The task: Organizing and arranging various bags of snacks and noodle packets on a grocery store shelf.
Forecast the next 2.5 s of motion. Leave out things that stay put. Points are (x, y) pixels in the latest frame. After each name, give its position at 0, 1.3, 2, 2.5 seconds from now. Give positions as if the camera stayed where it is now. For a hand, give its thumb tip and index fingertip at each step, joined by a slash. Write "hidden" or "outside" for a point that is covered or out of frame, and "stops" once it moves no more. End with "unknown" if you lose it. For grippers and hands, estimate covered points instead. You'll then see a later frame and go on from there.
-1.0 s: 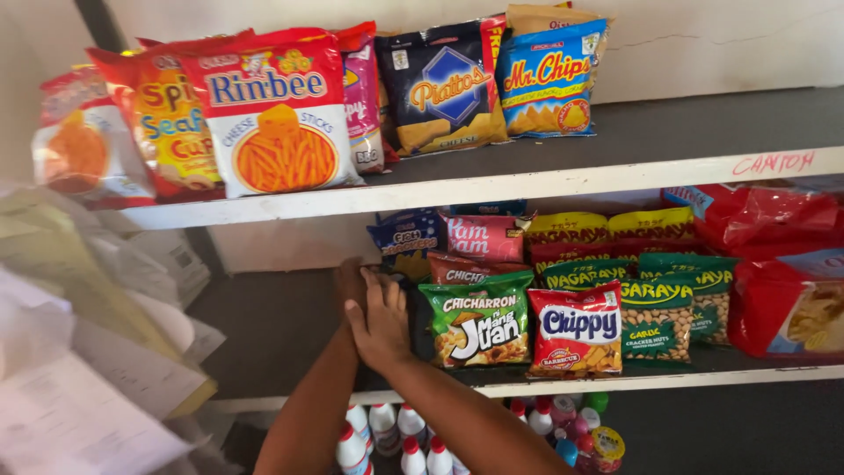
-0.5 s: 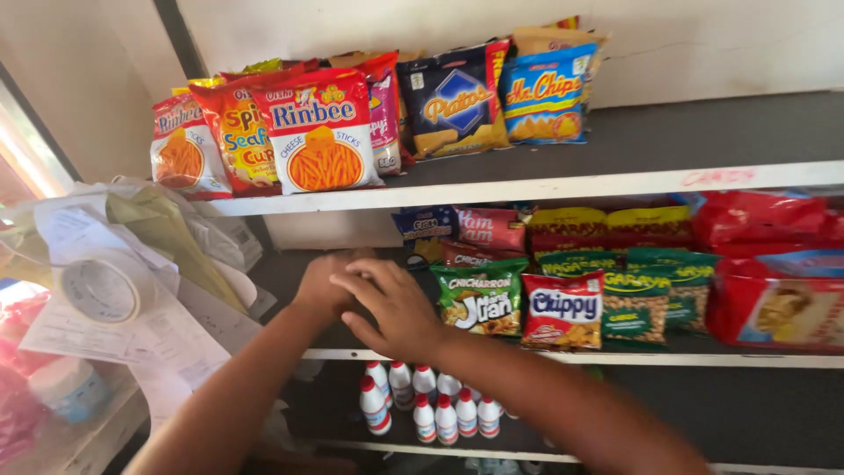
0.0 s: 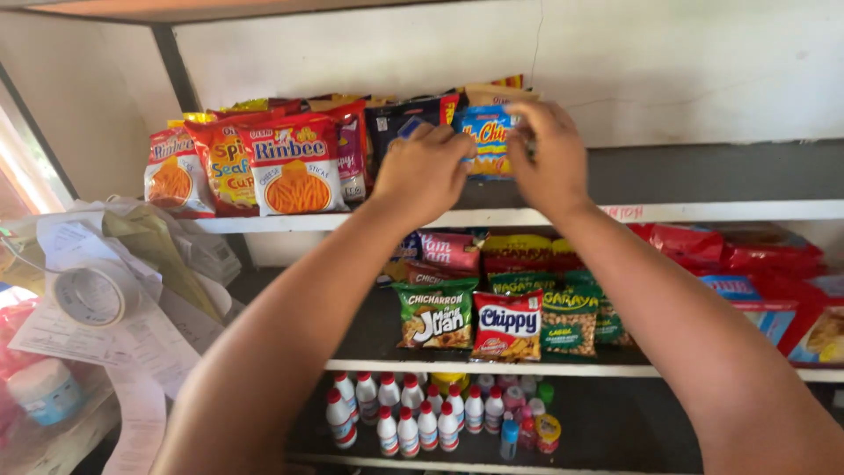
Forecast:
blue Mr. Chips bag bunched with tan snack bag: (489, 136) (513, 145) (528, 137) (523, 141)
left hand: (465, 167)/(467, 156) (507, 199)/(505, 148) (494, 151)/(465, 122) (512, 150)/(487, 124)
right hand: (510, 135)/(508, 108) (524, 151)/(545, 139) (558, 134)/(560, 117) (555, 115)/(543, 114)

